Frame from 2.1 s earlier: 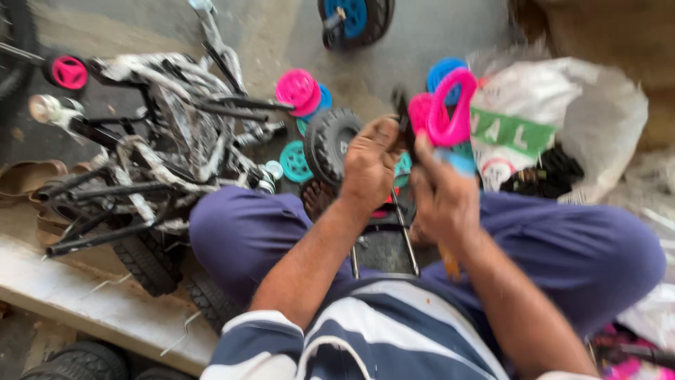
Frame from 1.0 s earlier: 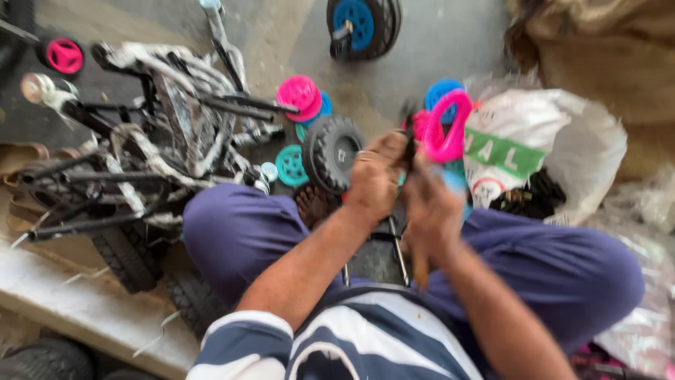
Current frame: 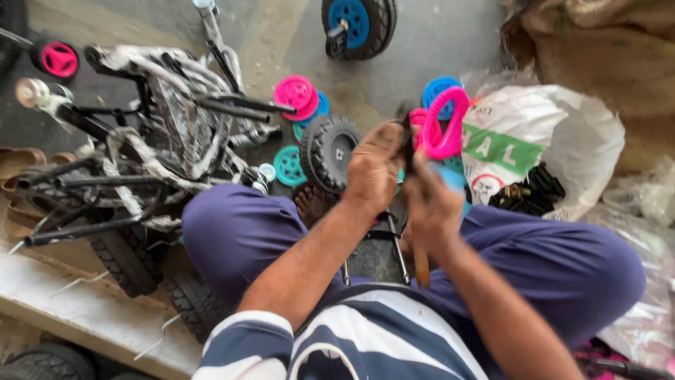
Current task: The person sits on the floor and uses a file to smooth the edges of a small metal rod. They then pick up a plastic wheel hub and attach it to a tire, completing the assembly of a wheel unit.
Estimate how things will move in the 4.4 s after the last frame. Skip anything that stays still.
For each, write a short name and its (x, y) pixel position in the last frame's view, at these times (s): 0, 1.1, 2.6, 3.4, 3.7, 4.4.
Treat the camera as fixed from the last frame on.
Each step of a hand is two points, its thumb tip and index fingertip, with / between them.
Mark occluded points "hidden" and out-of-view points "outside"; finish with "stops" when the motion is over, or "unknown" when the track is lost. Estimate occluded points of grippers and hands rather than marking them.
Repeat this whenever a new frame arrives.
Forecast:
black blade with orange handle: (412, 188) (464, 158) (482, 162) (432, 181) (452, 130) (436, 166)
small black bushing: (401, 129) (399, 121) (427, 153) (408, 153) (392, 156) (390, 136)
left hand: (393, 136)/(401, 131) (381, 122)/(405, 121) (416, 150)/(424, 145) (416, 159)/(402, 154) (386, 139)/(393, 162) (385, 133)/(386, 131)
right hand: (413, 168)/(420, 136) (448, 166)/(454, 151) (438, 161)/(443, 148) (425, 160)/(421, 150) (436, 107)/(440, 102) (423, 148)/(423, 144)

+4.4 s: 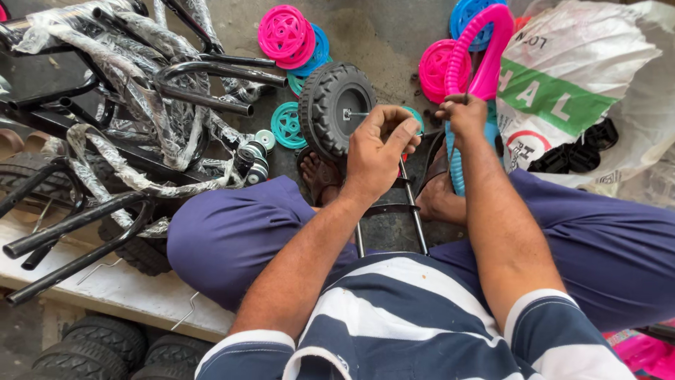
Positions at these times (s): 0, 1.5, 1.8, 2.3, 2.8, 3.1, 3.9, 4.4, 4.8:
black blade with orange handle: (460, 127) hidden hidden (536, 142) (508, 156) (512, 161) (442, 183) (437, 186) (438, 187)
small black bushing: (416, 127) (466, 136) (453, 141) (418, 118) (416, 108) (429, 116) (423, 125) (415, 117) (411, 116)
left hand: (410, 124)/(410, 118) (478, 179)/(481, 136) (456, 151)/(463, 132) (418, 134)/(419, 106) (415, 122)/(420, 102) (412, 131)/(427, 105) (405, 131)/(431, 111) (403, 127)/(425, 111) (391, 122)/(424, 112)
right hand: (446, 105)/(446, 99) (467, 131)/(454, 135) (453, 138)/(440, 144) (520, 139)/(537, 100) (489, 163)/(479, 136) (493, 182)/(494, 145) (437, 193)/(452, 133) (433, 189)/(447, 132) (432, 189)/(435, 137)

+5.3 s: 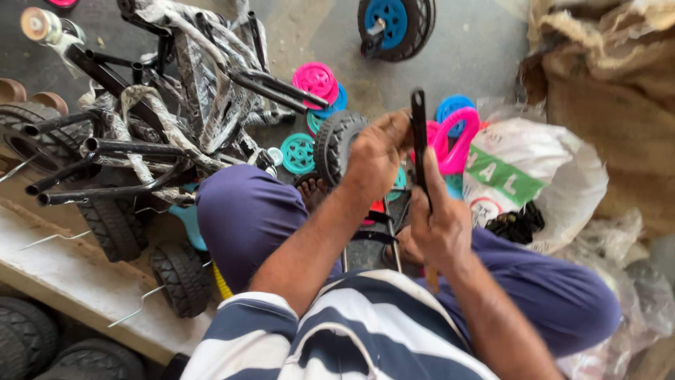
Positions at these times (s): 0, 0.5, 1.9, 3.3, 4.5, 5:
black blade with orange handle: (423, 185) (438, 165) (464, 184) (459, 192) (455, 201) (444, 216)
small black bushing: (409, 118) (424, 132) hidden hidden hidden hidden
left hand: (408, 122)/(428, 119) (418, 133)/(432, 129) (441, 162)/(452, 159) (438, 148)/(447, 150) (427, 148)/(433, 151) (409, 141)/(414, 144)
right hand: (423, 175)/(439, 128) (434, 172)/(445, 135) (459, 202)/(462, 161) (450, 198)/(466, 157) (444, 193)/(456, 151) (430, 194)/(437, 155)

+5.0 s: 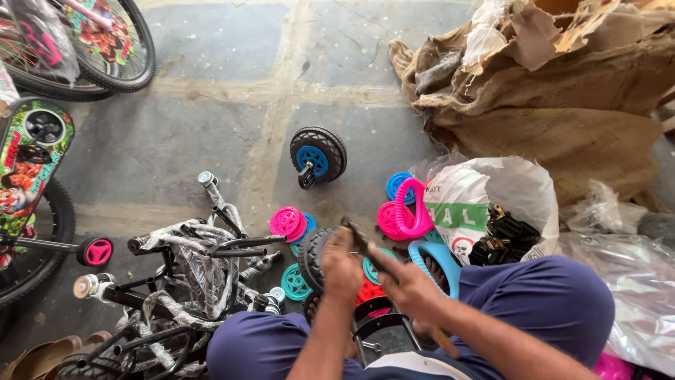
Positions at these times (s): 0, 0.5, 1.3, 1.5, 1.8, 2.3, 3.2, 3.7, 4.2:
black blade with orange handle: (399, 285) (393, 256) (402, 239) (395, 272) (395, 273) (388, 262) stops
small black bushing: hidden hidden (342, 218) (341, 221) (352, 218) (358, 221) (361, 220) hidden hidden
left hand: (350, 235)/(357, 235) (368, 239)/(374, 238) (334, 219)/(345, 214) (333, 220)/(338, 213) (345, 219)/(350, 216) (354, 220)/(360, 221) (357, 221)/(353, 217) (351, 228)/(353, 237) (323, 222)/(345, 217)
right hand: (379, 271)/(369, 238) (384, 265)/(377, 232) (393, 236)/(391, 202) (386, 269)/(388, 238) (375, 255)/(378, 242) (359, 225)/(353, 214) (371, 223)/(366, 213) (387, 236)/(385, 233) (365, 203)/(365, 191)

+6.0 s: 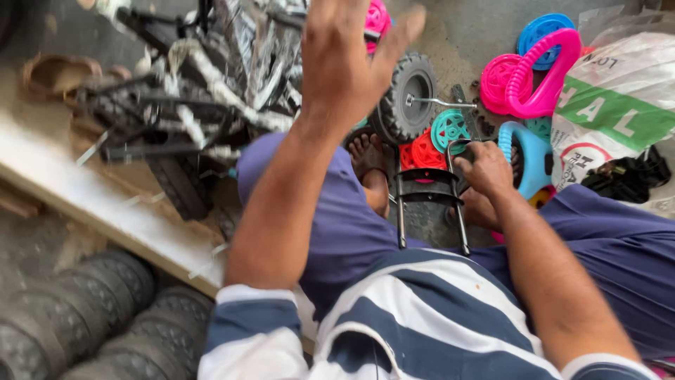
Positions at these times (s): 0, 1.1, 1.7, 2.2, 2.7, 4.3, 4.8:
teal plastic wheel hub: (450, 131) (450, 131) (447, 148) (454, 122) (477, 115) (421, 66) (416, 78)
white sack with green label: (617, 121) (617, 121) (617, 121) (617, 121) (617, 121) (617, 121) (605, 147)
left hand: (435, 12)/outside (438, 1)/outside (411, 11)/outside unknown
right hand: (455, 159)/(469, 143) (477, 114)/(475, 112) (451, 134)/(445, 130) (469, 122)/(464, 112) (500, 119)/(505, 116) unknown

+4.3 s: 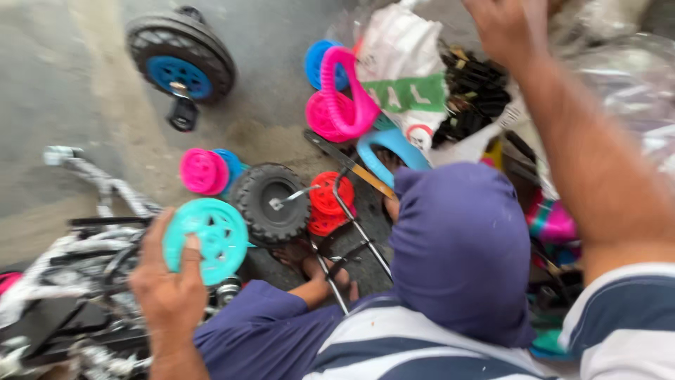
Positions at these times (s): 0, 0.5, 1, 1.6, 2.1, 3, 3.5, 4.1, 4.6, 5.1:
teal plastic wheel hub: (206, 242) (230, 224) (226, 228) (217, 222) (221, 224) (214, 224) (217, 219) (182, 237) (141, 269) (151, 252)
white sack with green label: (448, 90) (451, 70) (445, 73) (437, 62) stops
small black bushing: hidden hidden hidden hidden hidden hidden (474, 87) (367, 119) (325, 158) hidden
left hand: (193, 236)/(171, 211) (216, 217)/(198, 195) (213, 222)/(195, 202) (205, 218)/(185, 197) (208, 218)/(188, 200) (200, 221)/(181, 202) (207, 215)/(188, 192) (188, 223)/(154, 205) (164, 246)/(105, 249) (172, 234)/(116, 232)

